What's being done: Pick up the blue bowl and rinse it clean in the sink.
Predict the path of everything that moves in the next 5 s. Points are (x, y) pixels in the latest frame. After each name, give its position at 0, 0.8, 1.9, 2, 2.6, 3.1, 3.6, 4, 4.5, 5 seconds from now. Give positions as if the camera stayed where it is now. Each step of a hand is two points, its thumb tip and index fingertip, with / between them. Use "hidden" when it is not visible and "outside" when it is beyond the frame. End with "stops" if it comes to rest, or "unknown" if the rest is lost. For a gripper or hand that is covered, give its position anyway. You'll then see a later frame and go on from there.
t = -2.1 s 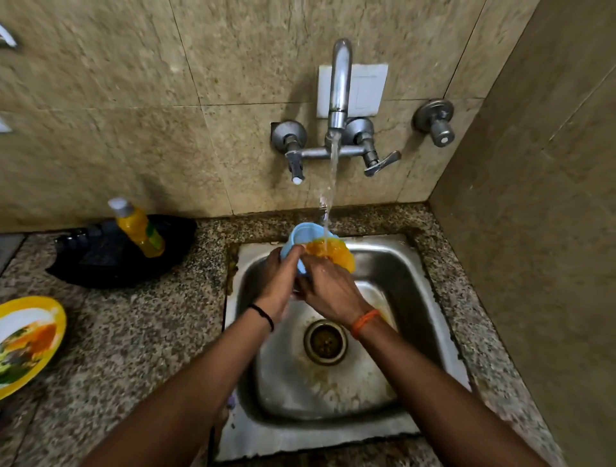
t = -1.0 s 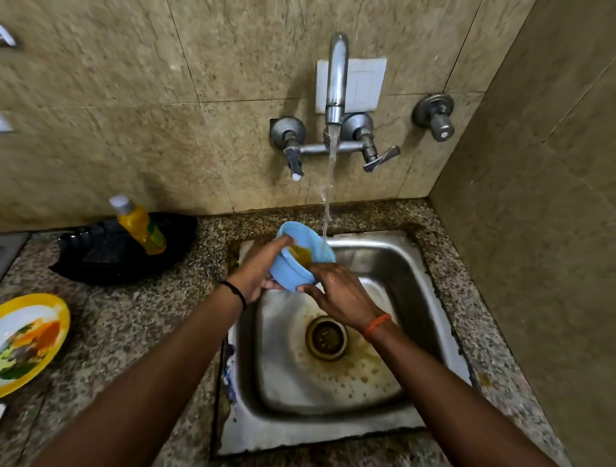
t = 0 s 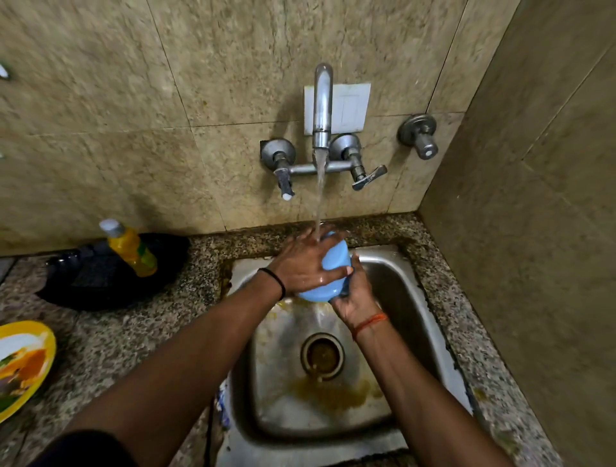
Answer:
blue plastic bowl: (327, 270) (320, 267) (311, 263) (300, 256) (307, 278) (309, 281) (320, 263) (320, 263) (317, 271) (312, 267)
left hand: (349, 267)/(343, 230) (335, 281)/(293, 253) (286, 245)/(321, 254) (273, 242)/(309, 245) (284, 261)/(316, 263) (322, 264)/(297, 251) (339, 273)/(304, 213) (340, 275)/(306, 216) (339, 279)/(312, 234) (332, 268)/(305, 235)
right hand: (348, 250)/(325, 253) (350, 250)/(324, 253) (301, 304)/(298, 279) (299, 300)/(298, 269) (332, 263)/(324, 255) (332, 270)/(325, 260) (365, 214)/(377, 212) (376, 167)/(358, 185) (325, 236)/(311, 227) (324, 215)/(316, 226)

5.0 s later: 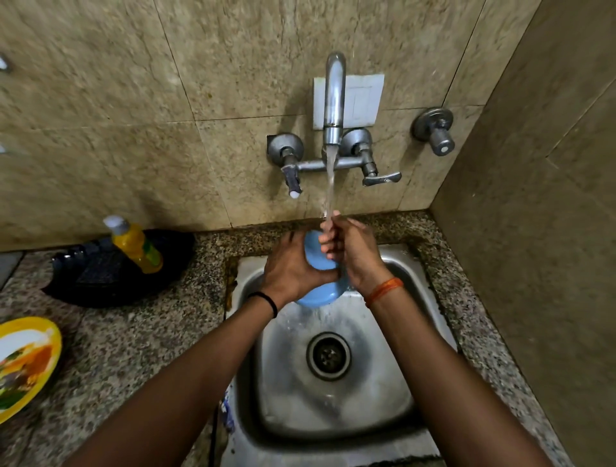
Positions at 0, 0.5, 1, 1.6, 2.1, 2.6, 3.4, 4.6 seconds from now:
blue plastic bowl: (321, 268) (314, 265) (328, 258) (318, 257) (343, 263) (343, 265) (334, 278) (350, 262)
left hand: (341, 270)/(313, 234) (291, 242)/(316, 255) (292, 238)/(310, 259) (306, 261)/(305, 252) (333, 250)/(333, 238) (346, 246)/(348, 226) (319, 264)/(335, 230) (352, 306)/(328, 227)
right hand: (333, 214)/(325, 226) (331, 249)/(339, 232) (329, 291)/(324, 281) (322, 253)/(315, 242) (364, 196)/(358, 199) (360, 170)/(355, 179) (347, 247)/(331, 262) (334, 293)/(373, 228)

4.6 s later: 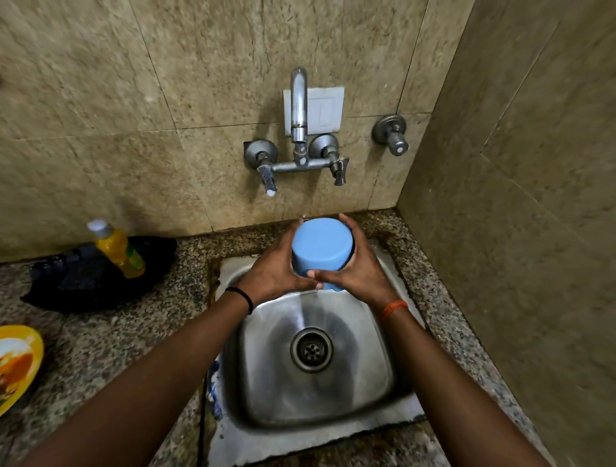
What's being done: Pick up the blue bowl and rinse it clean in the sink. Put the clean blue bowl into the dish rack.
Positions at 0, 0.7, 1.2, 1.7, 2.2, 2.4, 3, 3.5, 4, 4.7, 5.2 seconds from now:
blue plastic bowl: (322, 248) (320, 246) (315, 253) (304, 252) (134, 278) outside outside outside outside hidden hidden
left hand: (326, 286)/(302, 220) (323, 283)/(296, 217) (300, 299)/(273, 229) (277, 293)/(253, 231) (52, 313)/(57, 305) outside outside outside outside outside outside
right hand: (310, 275)/(341, 217) (307, 272)/(342, 213) (300, 279)/(333, 231) (287, 275)/(326, 223) (117, 305)/(155, 240) outside/(2, 268) outside outside outside outside outside

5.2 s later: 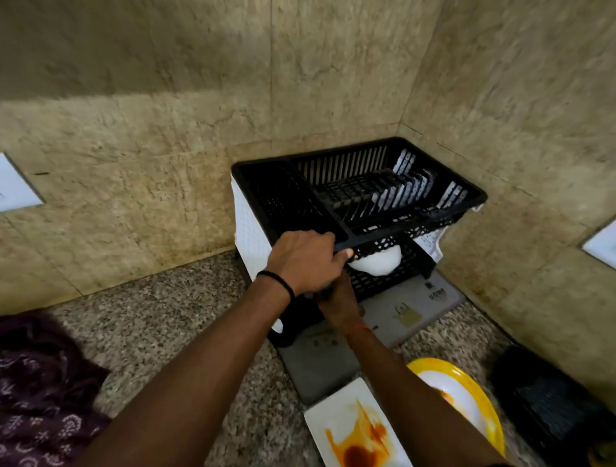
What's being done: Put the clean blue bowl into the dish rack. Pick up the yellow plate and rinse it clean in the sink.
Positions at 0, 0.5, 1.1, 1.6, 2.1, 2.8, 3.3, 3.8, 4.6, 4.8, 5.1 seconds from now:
yellow-rimmed cartoon plate: (449, 409) (443, 415) outside outside outside outside outside outside outside outside outside
left hand: (351, 246)/(327, 250) (406, 376)/(396, 344) (530, 446)/(532, 441) outside outside outside outside outside outside outside outside
right hand: (312, 291)/(320, 271) (462, 437)/(502, 436) outside outside unknown

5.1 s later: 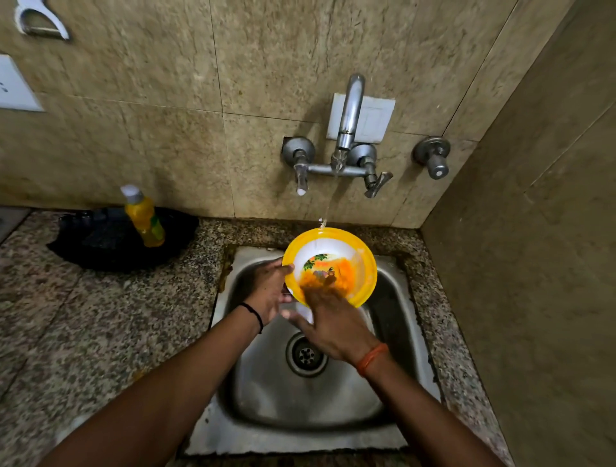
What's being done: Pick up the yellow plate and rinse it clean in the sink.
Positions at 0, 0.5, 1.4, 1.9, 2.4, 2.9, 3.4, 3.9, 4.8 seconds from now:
yellow-rimmed cartoon plate: (329, 270) (322, 267) (317, 264) (313, 270) (322, 268) (326, 270) (320, 261) (318, 264) (307, 259)
left hand: (292, 268)/(300, 261) (287, 269)/(292, 258) (282, 267)/(289, 255) (280, 269)/(286, 255) (286, 267)/(293, 255) (288, 266)/(293, 254) (284, 262)/(290, 252) (283, 264)/(287, 254) (279, 253)/(277, 243)
right hand: (290, 306)/(303, 291) (317, 281)/(320, 267) (285, 293)/(304, 308) (295, 303)/(311, 316) (305, 295)/(321, 297) (306, 287)/(321, 277) (370, 199)/(378, 201) (371, 177)/(368, 194) (337, 279)/(329, 287)

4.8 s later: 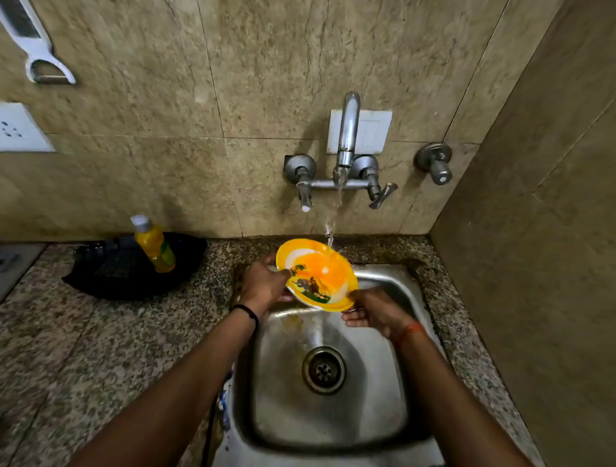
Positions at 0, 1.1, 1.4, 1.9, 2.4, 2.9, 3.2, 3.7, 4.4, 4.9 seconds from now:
yellow-rimmed cartoon plate: (317, 275) (324, 276) (328, 263) (327, 270) (330, 257) (327, 270) (333, 269) (348, 274) (326, 273) (317, 264)
left hand: (289, 272)/(286, 261) (296, 265)/(298, 263) (306, 279)/(299, 264) (310, 286)/(303, 265) (323, 279)/(317, 267) (294, 264)/(304, 265) (300, 260)/(307, 267) (310, 263)/(320, 268) (291, 261)/(297, 267) (282, 255)/(290, 263)
right hand: (349, 293)/(342, 302) (346, 282)/(342, 275) (340, 281)/(339, 271) (342, 288)/(340, 281) (342, 278)/(339, 269) (353, 280)/(361, 265) (337, 278)/(337, 270) (317, 285)/(321, 264) (343, 299)/(329, 289) (335, 307)/(330, 287)

